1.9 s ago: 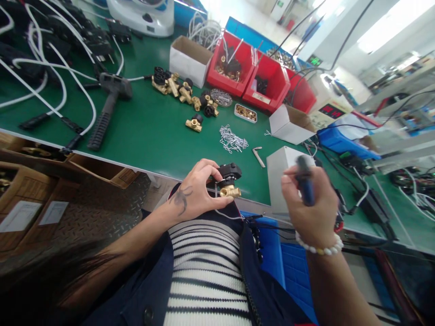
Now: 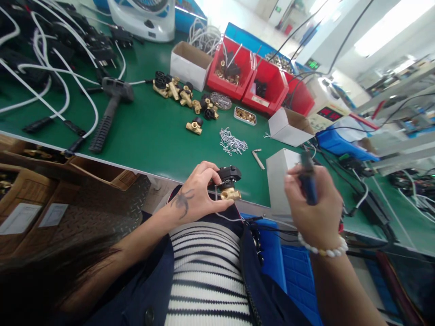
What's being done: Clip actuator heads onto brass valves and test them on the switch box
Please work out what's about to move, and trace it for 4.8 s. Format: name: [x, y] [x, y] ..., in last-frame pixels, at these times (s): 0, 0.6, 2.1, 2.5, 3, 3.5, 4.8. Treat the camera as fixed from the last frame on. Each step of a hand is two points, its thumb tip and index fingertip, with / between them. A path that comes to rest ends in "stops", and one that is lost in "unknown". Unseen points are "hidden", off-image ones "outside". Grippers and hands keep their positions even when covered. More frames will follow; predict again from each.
blue-handled cutting pliers: [309, 179] [250, 192] [253, 191] [260, 188] [282, 185] [247, 191] hidden
black actuator with brass valve attached: [229, 182] [227, 182] [228, 183] [228, 184] [229, 183] [228, 181] [257, 199]
left hand: [229, 200]/[219, 188] [228, 201]/[218, 187] [229, 200]/[218, 188] [229, 201]/[217, 188] [228, 201]/[217, 188] [228, 198]/[218, 183] [248, 205]/[253, 212]
right hand: [285, 179]/[283, 175] [266, 193]/[257, 189] [268, 193]/[258, 187] [271, 190]/[261, 182] [275, 185]/[268, 177] [250, 194]/[247, 188] [261, 203]/[265, 183]

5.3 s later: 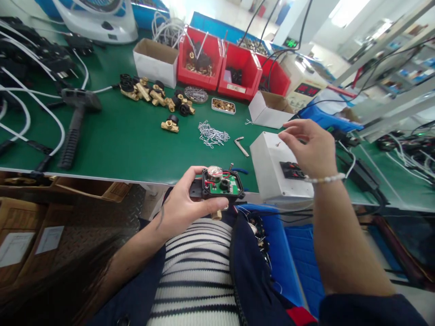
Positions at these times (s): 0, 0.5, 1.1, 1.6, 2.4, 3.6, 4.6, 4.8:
black actuator with brass valve attached: [219, 186] [228, 203] [234, 217] [235, 218] [224, 190] [223, 189] [185, 205] [188, 207]
left hand: [230, 203]/[216, 176] [241, 230]/[225, 187] [244, 242]/[235, 192] [242, 246]/[235, 194] [220, 179]/[223, 176] [207, 173]/[224, 173] [198, 191]/[213, 206] [193, 182]/[227, 197]
right hand: [278, 136]/[279, 129] [274, 139]/[278, 144] stops

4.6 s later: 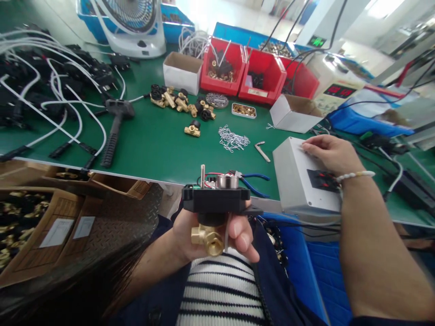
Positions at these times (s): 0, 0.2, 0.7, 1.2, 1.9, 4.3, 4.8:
black actuator with brass valve attached: [216, 208] [216, 211] [219, 212] [251, 198] [247, 202] [365, 314] hidden
left hand: [231, 196]/[243, 212] [223, 187]/[255, 204] [216, 182]/[255, 207] [235, 182]/[243, 170] [242, 184]/[241, 185] [266, 249]/[268, 239] unknown
right hand: [301, 149]/[302, 148] [303, 146]/[303, 147] [307, 141]/[303, 146] [307, 140]/[305, 146] [302, 144]/[304, 146] [370, 293]/[359, 294] [322, 305]/[319, 304]

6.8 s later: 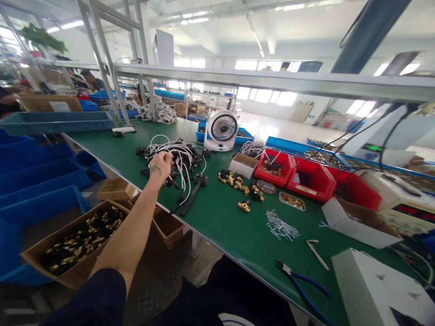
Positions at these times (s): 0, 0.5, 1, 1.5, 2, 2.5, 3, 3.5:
black actuator head with white cable: hidden [218, 192] [234, 205] [264, 230] [265, 231] [237, 216] [243, 231] [312, 320]
left hand: [177, 154]/[173, 152] [222, 144]/[221, 152] [267, 214]/[283, 212] outside outside [270, 247]/[260, 235] [247, 238]/[242, 216] outside/[315, 284]

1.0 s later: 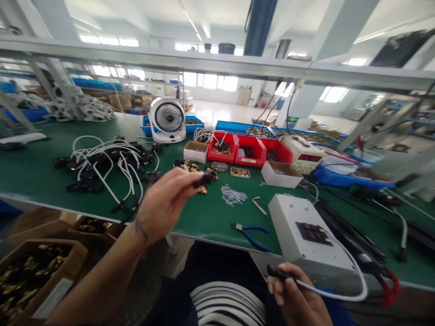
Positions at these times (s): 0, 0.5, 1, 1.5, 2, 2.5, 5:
black actuator head with white cable: [178, 189] [198, 201] [199, 202] [186, 198] [200, 210] [239, 252] [212, 220]
white test lead with black connector: [326, 293] [357, 319] [363, 322] [297, 279] stops
left hand: [195, 186]/[205, 180] [252, 266]/[257, 259] [252, 266]/[256, 263] [216, 214]/[211, 207] [205, 214]/[198, 197] [240, 276]/[238, 227] [207, 169]/[205, 165]
right hand: [286, 276]/[279, 267] [308, 293]/[298, 280] [295, 285]/[289, 277] outside [292, 206]/[289, 204] [292, 204]/[290, 209] unknown

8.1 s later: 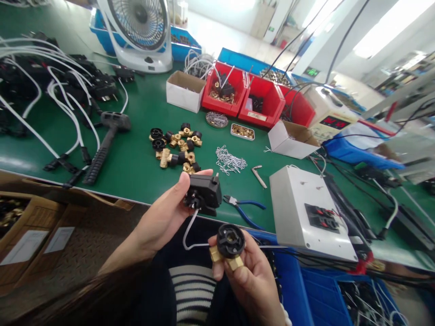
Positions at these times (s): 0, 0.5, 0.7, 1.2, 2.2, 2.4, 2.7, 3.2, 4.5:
black actuator head with white cable: [203, 193] [199, 196] [200, 197] [203, 201] [208, 205] [209, 206] [209, 206] [218, 217] [231, 209]
brass valve with black collar: [229, 246] [227, 255] [229, 259] [229, 262] [224, 253] [223, 254] [222, 254] [224, 256] [240, 242]
left hand: [189, 169]/[210, 173] [193, 181]/[203, 170] [189, 180]/[203, 171] [188, 181]/[205, 174] [191, 184]/[209, 178] [192, 185]/[209, 178] [193, 187]/[210, 177] [219, 224]/[221, 181] [235, 246]/[223, 198]
right hand: [237, 270]/[227, 233] [228, 278]/[228, 238] [228, 284]/[231, 242] [225, 282]/[232, 242] [229, 279]/[223, 239] [229, 282]/[223, 240] [230, 280]/[221, 241] [236, 258]/[214, 229] [273, 193]/[237, 190]

